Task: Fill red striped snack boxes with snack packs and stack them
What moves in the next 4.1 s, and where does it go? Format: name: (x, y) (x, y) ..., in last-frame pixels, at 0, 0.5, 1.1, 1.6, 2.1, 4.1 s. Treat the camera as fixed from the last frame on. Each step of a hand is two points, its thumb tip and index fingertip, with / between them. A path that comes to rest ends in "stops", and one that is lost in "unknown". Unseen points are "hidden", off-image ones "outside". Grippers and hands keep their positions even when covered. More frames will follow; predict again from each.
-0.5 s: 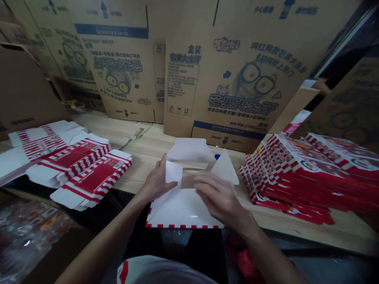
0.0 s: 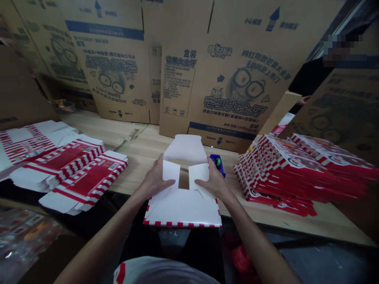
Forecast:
red striped snack box: (184, 193) (186, 195) (186, 200) (179, 210) (175, 211) (188, 148)
left hand: (173, 179)/(168, 154) (176, 182)/(173, 156) (171, 177)/(168, 158) (170, 171)/(171, 164) (150, 136)/(158, 118) (279, 137)/(277, 141)

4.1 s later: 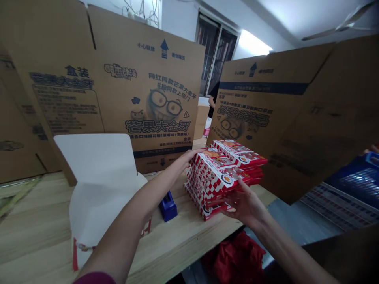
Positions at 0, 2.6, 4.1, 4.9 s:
red striped snack box: (104, 209) (104, 209) (113, 219) (116, 229)
bunch of red snack packs: (213, 174) (126, 269) (95, 187) (115, 220)
left hand: (205, 151)/(206, 153) outside/(81, 270) (89, 249)/(81, 216) (106, 223)/(103, 196)
right hand: (237, 177)/(231, 189) outside/(156, 227) (122, 201)/(120, 164) (155, 206)/(157, 197)

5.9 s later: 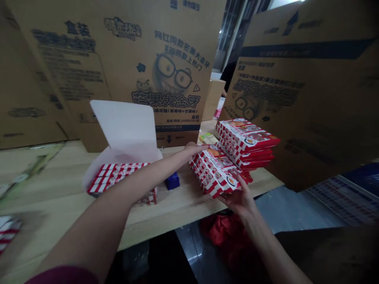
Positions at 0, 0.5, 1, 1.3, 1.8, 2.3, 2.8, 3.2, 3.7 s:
red striped snack box: (123, 175) (123, 175) (123, 175) (123, 175) (123, 175) (123, 175) (126, 193) (135, 190) (138, 190)
bunch of red snack packs: (115, 175) (115, 175) (115, 175) (115, 175) (115, 175) (115, 175) (126, 180) (137, 185) (140, 189)
bunch of red snack packs: (214, 170) (174, 256) (127, 223) (124, 228) (113, 237) (108, 229) (106, 133) (132, 152) (135, 154)
left hand: (214, 146)/(208, 149) (140, 267)/(151, 243) (86, 280)/(94, 225) (89, 273)/(82, 223) (82, 283)/(79, 226) (71, 278)/(70, 221) (112, 202)/(111, 184) (135, 202)/(128, 171) (135, 209)/(126, 180)
right hand: (235, 174)/(225, 177) (199, 247)/(191, 226) (147, 253)/(146, 203) (147, 262)/(145, 205) outside/(98, 221) (116, 252)/(98, 216) (130, 158)/(126, 106) (134, 149)/(123, 138) (134, 148)/(122, 142)

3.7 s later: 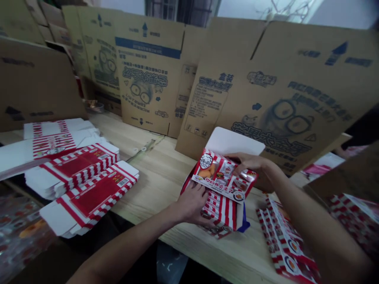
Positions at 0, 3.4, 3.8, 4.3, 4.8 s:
red striped snack box: (216, 209) (198, 193) (193, 195) (195, 196) (200, 197)
left hand: (216, 228)/(210, 193) (182, 215)/(187, 190) (178, 219)/(188, 194) (185, 207)/(188, 194) (190, 210)/(191, 191)
right hand: (234, 173)/(219, 160) (205, 220)/(202, 198) (206, 223)/(204, 198) (211, 213)/(206, 199) (219, 211)/(210, 199)

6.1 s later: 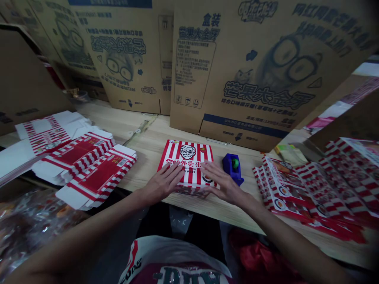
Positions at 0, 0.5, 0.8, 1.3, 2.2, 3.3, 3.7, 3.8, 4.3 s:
left hand: (178, 186)/(184, 173) (178, 185)/(183, 173) (177, 186)/(183, 175) (178, 186)/(185, 174) (189, 186)/(185, 175) (198, 175)/(214, 176) (196, 180)/(213, 176) (198, 179)/(213, 176) (208, 181)/(214, 179)
right hand: (204, 192)/(200, 171) (209, 186)/(205, 172) (204, 194)/(204, 179) (205, 186)/(201, 177) (203, 186)/(213, 166) (203, 184)/(218, 166) stops

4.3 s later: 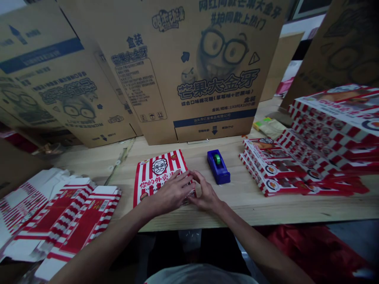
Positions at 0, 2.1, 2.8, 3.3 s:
left hand: (189, 194)/(195, 188) (157, 192)/(162, 185) (158, 190)/(160, 184) (161, 189)/(158, 184)
right hand: (187, 196)/(195, 171) (227, 181)/(225, 182) (161, 196)/(167, 195) (166, 186)/(166, 182)

